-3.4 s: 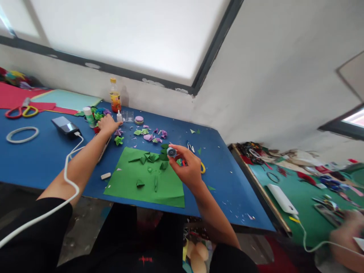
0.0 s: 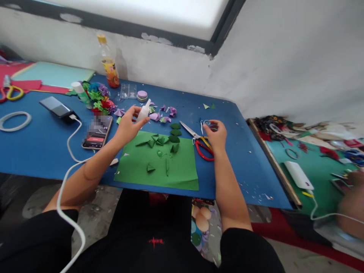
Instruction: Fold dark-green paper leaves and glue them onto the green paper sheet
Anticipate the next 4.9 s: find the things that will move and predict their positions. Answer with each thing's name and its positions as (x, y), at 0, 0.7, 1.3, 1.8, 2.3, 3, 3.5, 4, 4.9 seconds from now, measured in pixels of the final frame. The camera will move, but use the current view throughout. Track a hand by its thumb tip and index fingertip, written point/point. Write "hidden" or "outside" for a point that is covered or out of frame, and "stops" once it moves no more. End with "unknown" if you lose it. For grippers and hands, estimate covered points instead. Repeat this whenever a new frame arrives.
small white glue bottle: (143, 113) (151, 123) (160, 135) (161, 136) (161, 135) (162, 137) (159, 126) (121, 88) (121, 94)
small clear round lid: (207, 124) (198, 130) hidden hidden hidden hidden (198, 129) stops
thin white ring: hidden hidden (179, 132) (177, 131) (178, 128) (177, 129) (172, 122) (123, 80) (121, 82)
left hand: (148, 119)/(144, 114) (155, 128)/(151, 123) (162, 139)/(163, 131) (162, 141)/(164, 132) (163, 141)/(164, 132) (164, 143)/(167, 136) (158, 131)/(158, 123) (127, 94)/(122, 94) (131, 89)/(126, 98)
right hand: (203, 125)/(207, 122) (197, 135)/(194, 133) (180, 133)/(178, 129) (177, 133)/(173, 131) (180, 130)/(177, 125) (178, 132)/(176, 129) (197, 125)/(200, 117) (197, 124)/(192, 127) (203, 128)/(207, 121)

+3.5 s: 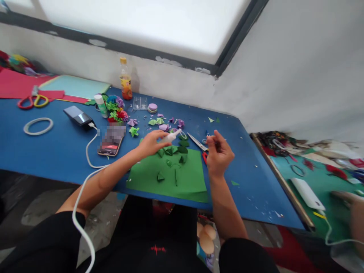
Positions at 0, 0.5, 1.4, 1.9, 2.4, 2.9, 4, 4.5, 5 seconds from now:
small white glue bottle: (170, 138) (135, 101) (134, 106) stops
thin white ring: (183, 135) (138, 95) stops
thin green paper stem: (176, 177) (176, 177) (176, 177) (176, 177) (176, 177) (176, 175) (176, 160) (175, 162) (174, 153)
thin green paper stem: (152, 154) (152, 154) (152, 154) (152, 154) (152, 154) (152, 154) (153, 149) (155, 148) (161, 149)
left hand: (169, 143)/(169, 135) (139, 106)/(135, 106) (145, 103)/(139, 110) (157, 133)/(159, 130) (158, 140)/(161, 138) (159, 183)/(156, 175) (154, 148)/(152, 146) (149, 148)/(149, 148) (155, 149)/(155, 149)
right hand: (207, 139)/(210, 132) (206, 139)/(202, 140) (212, 143)/(216, 136) (201, 138)/(201, 134) (174, 172)/(171, 171) (178, 182)/(176, 181) (181, 160)/(179, 161) (181, 161)/(178, 161) (180, 156)/(177, 154)

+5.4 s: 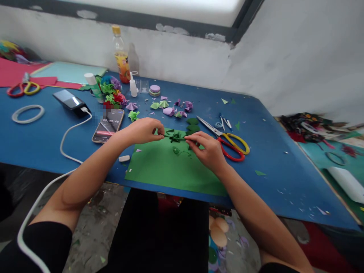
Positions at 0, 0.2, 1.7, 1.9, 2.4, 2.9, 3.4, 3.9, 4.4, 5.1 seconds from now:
thin green paper stem: (180, 139) (180, 139) (188, 130) (207, 124) (188, 124) (172, 117) (167, 128) (231, 125) (180, 150) (182, 152)
thin green paper stem: (168, 136) (169, 137) (157, 121) (153, 113) (155, 119) (153, 114) (149, 105) (155, 114) (160, 126) (168, 143)
left hand: (162, 137)/(161, 137) (162, 136)/(161, 136) (152, 125)/(150, 125) (149, 118)/(147, 118) (150, 121)/(149, 121) (148, 117)/(148, 117) (145, 108)/(144, 108) (149, 116)/(149, 116) (155, 128)/(156, 127) (164, 139)/(167, 137)
right hand: (187, 141)/(184, 139) (187, 141)/(183, 139) (195, 133)/(192, 131) (212, 127)/(211, 124) (196, 125)/(191, 125) (176, 115)/(173, 115) (170, 127)/(171, 124) (234, 125)/(237, 123) (188, 149)/(184, 149) (190, 152)/(186, 152)

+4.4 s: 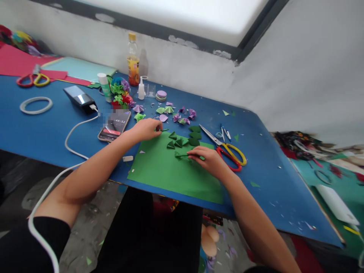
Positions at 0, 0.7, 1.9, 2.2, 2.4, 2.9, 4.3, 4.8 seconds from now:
thin green paper stem: (164, 130) (172, 147) (177, 149) (177, 153) (177, 156) (179, 152) stops
left hand: (160, 132)/(160, 130) (168, 143)/(171, 142) (171, 150)/(173, 151) (171, 151)/(173, 152) (171, 152)/(173, 154) (172, 149)/(175, 151) stops

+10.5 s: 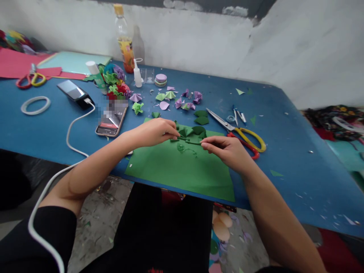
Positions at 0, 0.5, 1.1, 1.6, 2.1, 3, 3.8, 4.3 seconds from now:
thin green paper stem: (184, 139) (184, 140) (184, 140) (184, 142) (184, 142) (184, 143) (176, 143) (176, 146)
left hand: (175, 136)/(179, 139) (176, 136)/(179, 140) (175, 137)/(179, 141) (175, 138)/(179, 142) (175, 138)/(179, 142) (176, 138)/(179, 142) (168, 140)/(171, 143) (169, 144)/(172, 146)

